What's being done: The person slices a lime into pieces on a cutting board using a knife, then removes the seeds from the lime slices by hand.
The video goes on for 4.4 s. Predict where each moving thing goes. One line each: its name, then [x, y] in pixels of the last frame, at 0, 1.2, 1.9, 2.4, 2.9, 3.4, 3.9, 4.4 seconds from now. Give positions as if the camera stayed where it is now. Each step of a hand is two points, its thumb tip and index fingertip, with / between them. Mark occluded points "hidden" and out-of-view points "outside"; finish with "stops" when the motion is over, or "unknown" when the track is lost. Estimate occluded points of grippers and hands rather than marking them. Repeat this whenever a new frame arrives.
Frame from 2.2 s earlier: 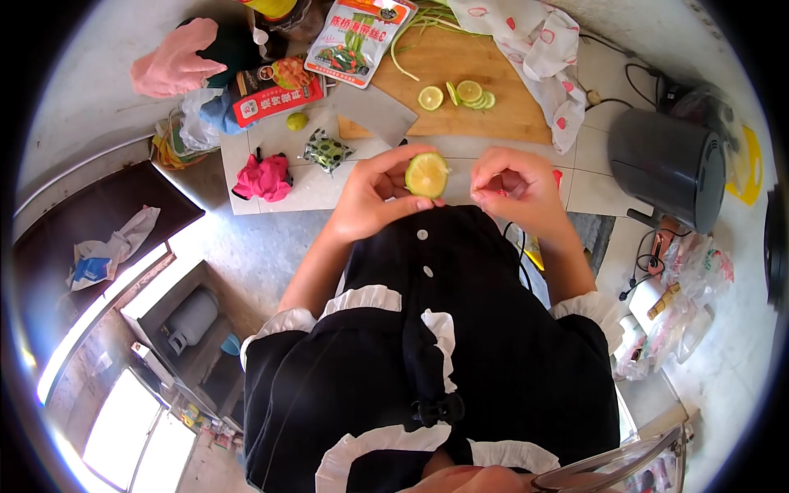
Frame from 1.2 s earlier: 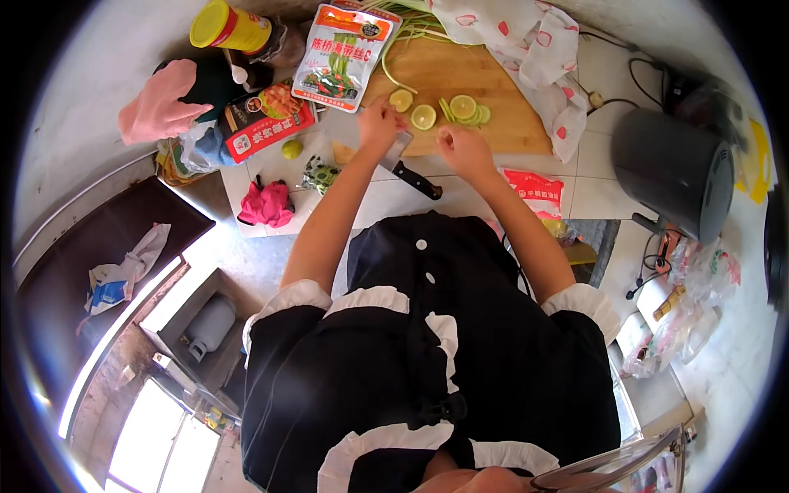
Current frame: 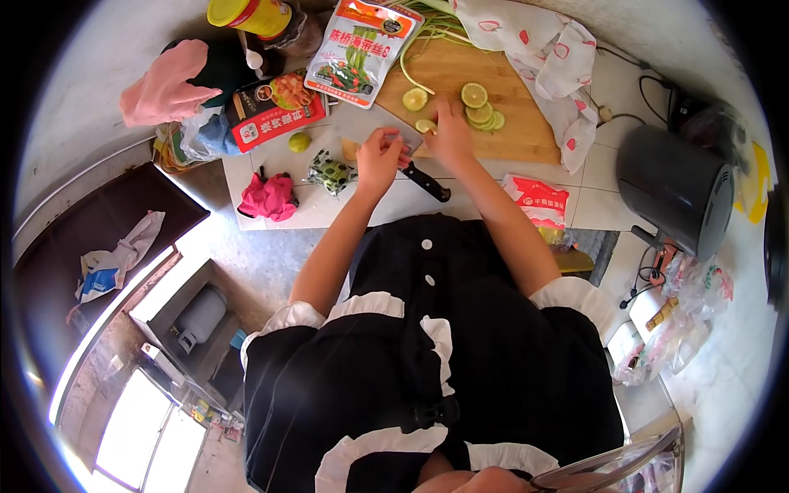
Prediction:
lime slice: [425, 126] [447, 219] [442, 198] [441, 192] [437, 179] [438, 230] [442, 206] [440, 210]
left hand: [400, 139]/[400, 134] [423, 232]/[440, 219] [426, 216]/[436, 207] [425, 209]/[433, 202] [417, 201]/[420, 194] [405, 233]/[413, 228] [407, 220]/[407, 183] [429, 231]/[442, 207]
right hand: [427, 131]/[437, 112] [468, 217]/[473, 205] [458, 216]/[462, 211] [455, 212]/[460, 205] [469, 217]/[469, 208] [471, 219]/[465, 202] [469, 211]/[468, 185] [470, 215]/[467, 190]

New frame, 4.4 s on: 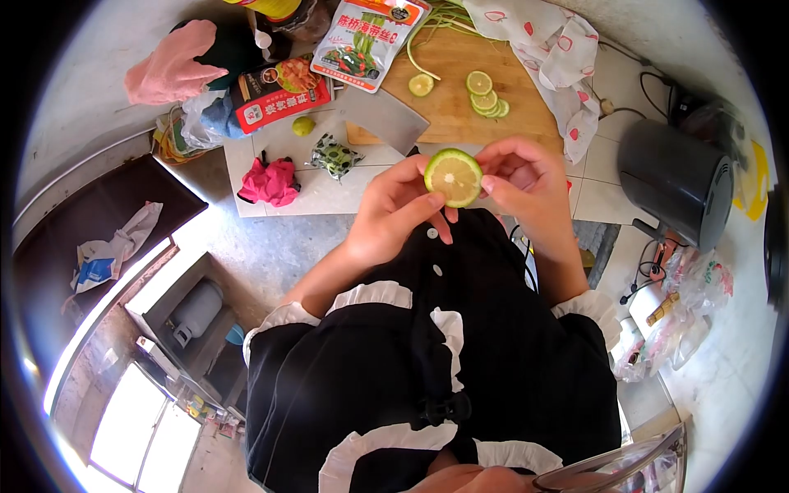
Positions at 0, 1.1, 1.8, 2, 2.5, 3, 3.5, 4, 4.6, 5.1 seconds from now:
lime slice: [452, 177] [448, 172] [451, 168] [451, 165] [442, 148] [414, 111] [418, 83] [422, 82] [428, 77] [420, 78]
lime slice: [478, 83] [478, 83] [478, 83] [478, 83] [478, 83] [478, 83] [478, 83] [480, 80] [473, 89] [471, 114]
left hand: [441, 197]/[455, 174] [433, 185]/[448, 167] [444, 190]/[448, 168] [438, 183]/[444, 169] [423, 163]/[431, 155] [407, 118]/[410, 118] [414, 88]/[407, 87] [418, 86]/[407, 81] [421, 79]/[416, 72] [427, 95]/[433, 95]
right hand: [483, 182]/[480, 158] [476, 202]/[478, 187] [470, 191]/[471, 181] [470, 204]/[478, 192] [459, 199]/[459, 191] [458, 184]/[460, 175] [477, 144]/[482, 138] [474, 94]/[490, 72] [469, 105]/[483, 78] [473, 139]/[478, 93]

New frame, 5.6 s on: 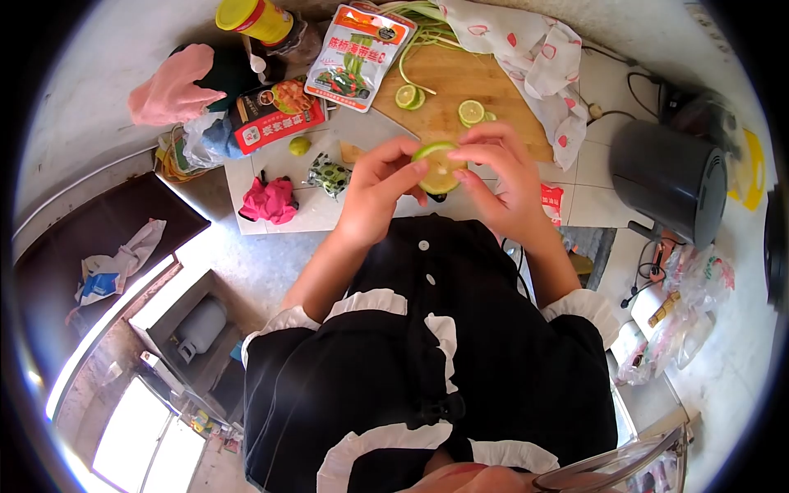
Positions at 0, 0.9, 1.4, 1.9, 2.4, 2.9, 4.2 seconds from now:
right hand: [461, 175]/[451, 156] [460, 183]/[451, 177] [462, 185]/[463, 178] [461, 182]/[463, 167] [453, 184]/[459, 171] [449, 190]/[454, 180] [466, 198]/[471, 195]

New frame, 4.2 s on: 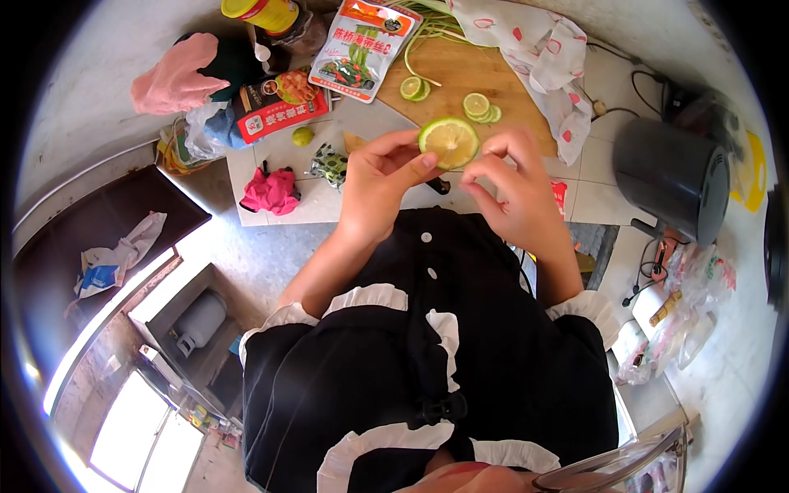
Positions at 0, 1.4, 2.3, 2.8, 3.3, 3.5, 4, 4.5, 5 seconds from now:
lime slice: [449, 143] [410, 86] [406, 80] stops
lime slice: [476, 105] [476, 105] [467, 99] [457, 124] [448, 159] [460, 171] [462, 185] [456, 177] [460, 166]
left hand: [432, 156]/[434, 134] [403, 92]/[399, 89] [406, 89]/[397, 95] [438, 120]/[446, 110] [449, 150]/[454, 143] [450, 157]/[460, 157] [451, 166]/[470, 162] [446, 155]/[463, 155] [444, 150]/[457, 152]
right hand: [472, 184]/[478, 180] [478, 130]/[489, 101] [468, 117]/[475, 84] [460, 151]/[460, 92] [475, 162]/[476, 144] [484, 168]/[484, 152] [486, 180]/[483, 173] [487, 173]/[472, 178] [490, 169]/[475, 175]

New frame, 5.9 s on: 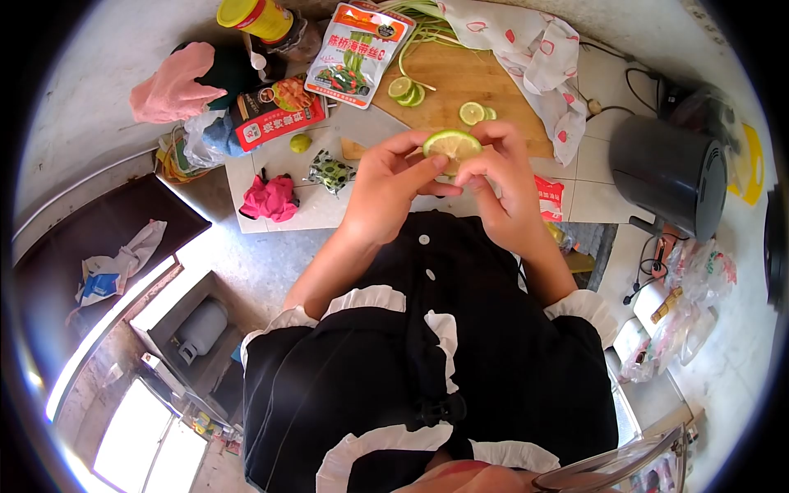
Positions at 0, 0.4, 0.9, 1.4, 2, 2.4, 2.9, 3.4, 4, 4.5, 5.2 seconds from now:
right hand: [464, 177]/[462, 177] [475, 162]/[479, 152] [480, 160]/[469, 154] [480, 161]/[463, 161] [475, 155]/[463, 147] [473, 158]/[464, 153] [481, 157]/[461, 147] [476, 160]/[454, 148] [474, 162]/[459, 153] [478, 157]/[460, 156] [462, 166]/[471, 134]

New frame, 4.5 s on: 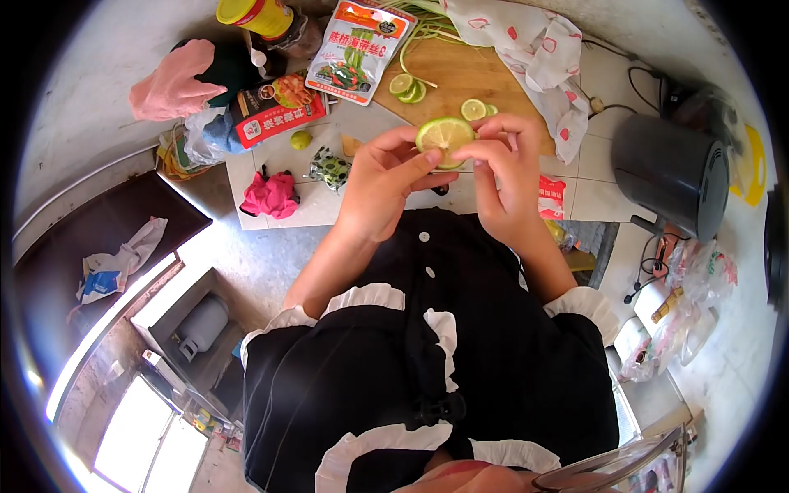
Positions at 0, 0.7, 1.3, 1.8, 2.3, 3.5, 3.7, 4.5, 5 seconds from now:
lime slice: [445, 143] [451, 149] [452, 151] [452, 147] [451, 152] [417, 113] [404, 86] [397, 78] [397, 78]
lime slice: [473, 110] [473, 110] [473, 110] [473, 110] [473, 110] [473, 110] [473, 110] [473, 103] [456, 115]
left hand: [434, 152]/[442, 136] [436, 156]/[444, 139] [435, 154]/[445, 138] [444, 163]/[441, 145] [443, 159]/[444, 142] [404, 121]/[410, 114] [393, 95]/[392, 90] [396, 89]/[390, 92] [450, 126]/[451, 125]
right hand: [479, 155]/[461, 154] [463, 164]/[473, 131] [461, 162]/[482, 142] [455, 160]/[472, 127] [484, 155]/[470, 126] [472, 163]/[472, 157] [484, 166]/[483, 164] [474, 121]/[478, 96] [454, 139]/[463, 108]

